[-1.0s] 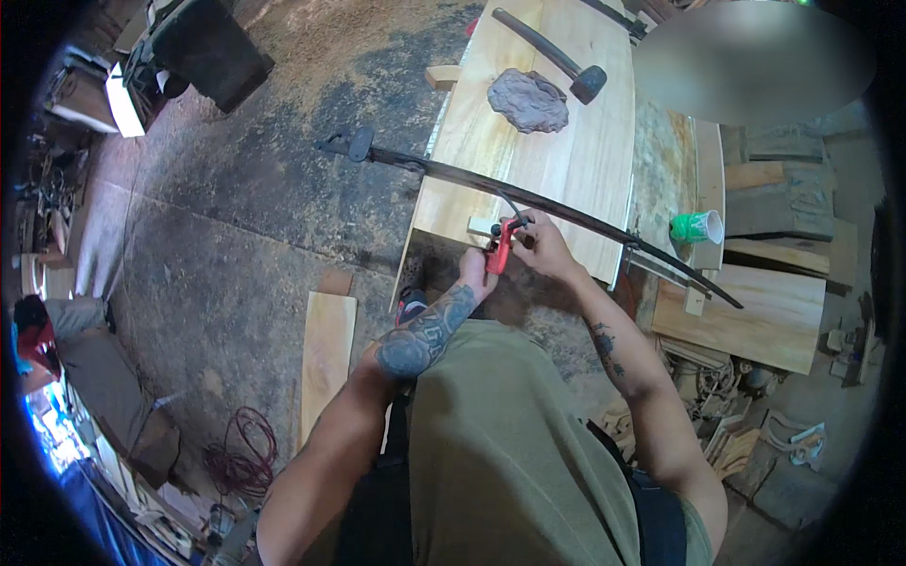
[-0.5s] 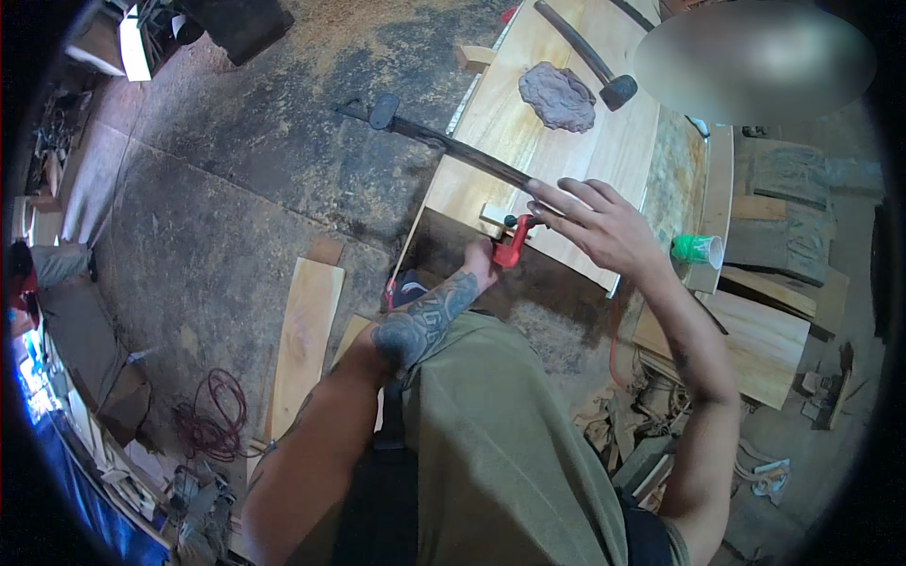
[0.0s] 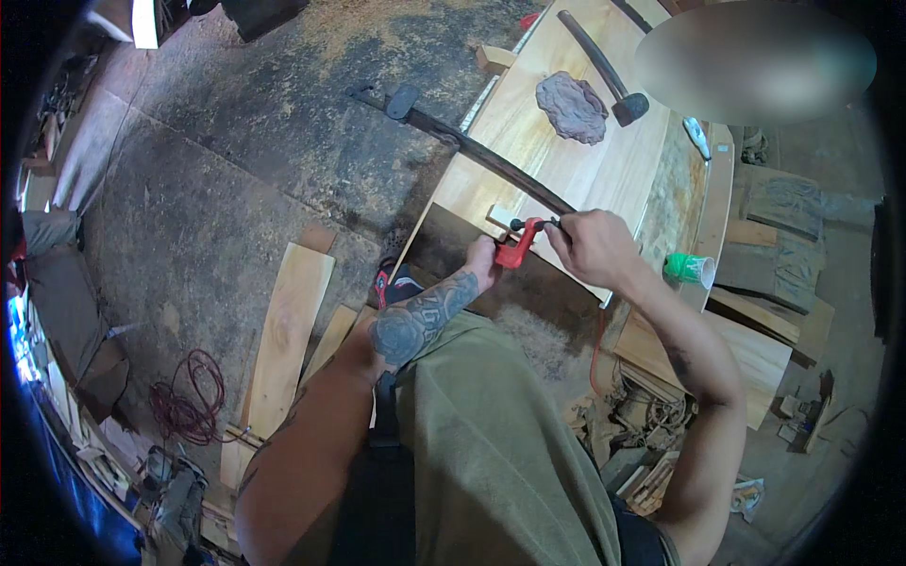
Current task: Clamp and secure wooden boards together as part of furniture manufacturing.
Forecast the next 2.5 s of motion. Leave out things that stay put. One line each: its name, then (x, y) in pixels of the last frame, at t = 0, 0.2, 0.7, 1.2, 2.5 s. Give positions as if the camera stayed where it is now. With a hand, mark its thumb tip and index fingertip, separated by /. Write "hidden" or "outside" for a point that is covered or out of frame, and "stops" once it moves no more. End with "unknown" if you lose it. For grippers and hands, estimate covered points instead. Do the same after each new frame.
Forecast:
left hand: (499, 231)/(508, 230) (500, 231)/(510, 231) (496, 230)/(506, 231) (505, 232)/(516, 229) (476, 282)/(479, 247)
right hand: (549, 234)/(573, 243) (553, 228)/(556, 263) (571, 253)/(564, 231) (576, 232)/(582, 205) (546, 224)/(562, 229)

